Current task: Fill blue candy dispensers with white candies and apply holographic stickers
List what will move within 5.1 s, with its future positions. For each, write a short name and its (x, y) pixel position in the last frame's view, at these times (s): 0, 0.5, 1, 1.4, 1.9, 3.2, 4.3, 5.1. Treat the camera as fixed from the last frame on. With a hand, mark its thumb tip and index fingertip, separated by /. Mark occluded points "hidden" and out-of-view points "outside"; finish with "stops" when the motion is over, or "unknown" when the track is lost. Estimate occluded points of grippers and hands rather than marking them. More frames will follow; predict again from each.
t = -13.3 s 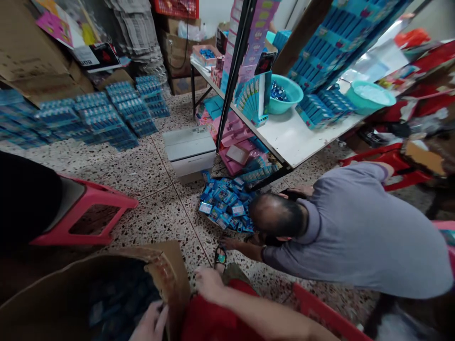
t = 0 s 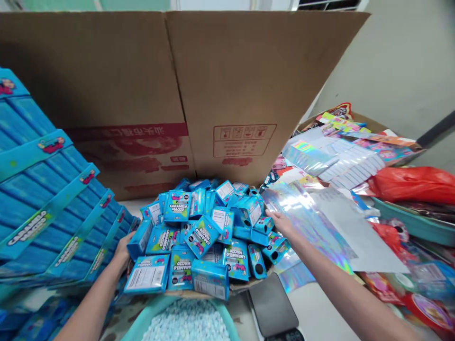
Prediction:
cardboard tray of blue candy dispensers: (203, 239) (202, 232) (202, 232) (202, 232) (202, 231) (216, 231) stops
teal basin of white candies: (181, 324) (181, 324) (181, 324) (181, 324) (181, 324) (181, 324) (181, 324) outside
small digital scale: (274, 311) (274, 311) (274, 311) (283, 327) (280, 332) (280, 332) (307, 339) outside
bunch of holographic sticker sheets: (309, 225) (309, 225) (309, 225) (309, 225) (309, 222) (321, 229) (332, 242) (324, 272)
left hand: (140, 233)/(144, 234) (156, 225)/(152, 213) (278, 316)/(277, 298) (275, 300)/(263, 283) (272, 271)/(268, 268) (277, 277)/(274, 271) (290, 337)/(277, 315) outside
right hand: (267, 212)/(267, 218) (311, 272)/(307, 265) (296, 274)/(293, 269) (291, 274)/(288, 266) (297, 246)/(300, 247) (299, 244)/(303, 245) (340, 259)/(345, 242) (233, 298)/(232, 292)

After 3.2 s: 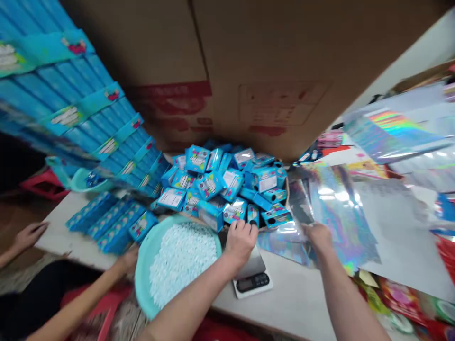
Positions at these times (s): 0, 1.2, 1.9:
teal basin of white candies: (178, 263) (178, 263) (172, 271)
small digital scale: (252, 272) (261, 275) (247, 278)
bunch of holographic sticker sheets: (334, 216) (332, 226) (297, 239)
left hand: (256, 232)/(256, 227) (250, 269)/(247, 254) (148, 275)/(144, 269)
right hand: (303, 223)/(308, 226) (337, 245)/(357, 235) (214, 228)/(216, 227)

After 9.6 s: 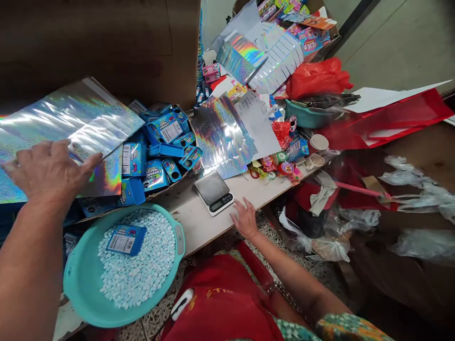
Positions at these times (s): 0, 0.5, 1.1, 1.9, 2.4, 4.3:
teal basin of white candies: (124, 265) (124, 265) (124, 265) (124, 265) (133, 268) (130, 279)
small digital scale: (214, 192) (214, 192) (211, 189) (226, 199) stops
bunch of holographic sticker sheets: (68, 137) (66, 141) (37, 144) (64, 158) stops
single holographic sticker sheet: hidden hidden hidden (54, 152) outside hidden
blue candy dispenser: (126, 240) (126, 240) (126, 240) (126, 240) (126, 240) (131, 133)
left hand: (102, 151)/(68, 150) (101, 155)/(77, 152) (98, 150)/(58, 134) (71, 183)/(78, 168) outside unknown
right hand: (233, 214)/(233, 206) (221, 214)/(223, 205) (207, 203)/(209, 192) (178, 208)/(181, 199) (163, 226)/(163, 216) (112, 147)/(123, 125)

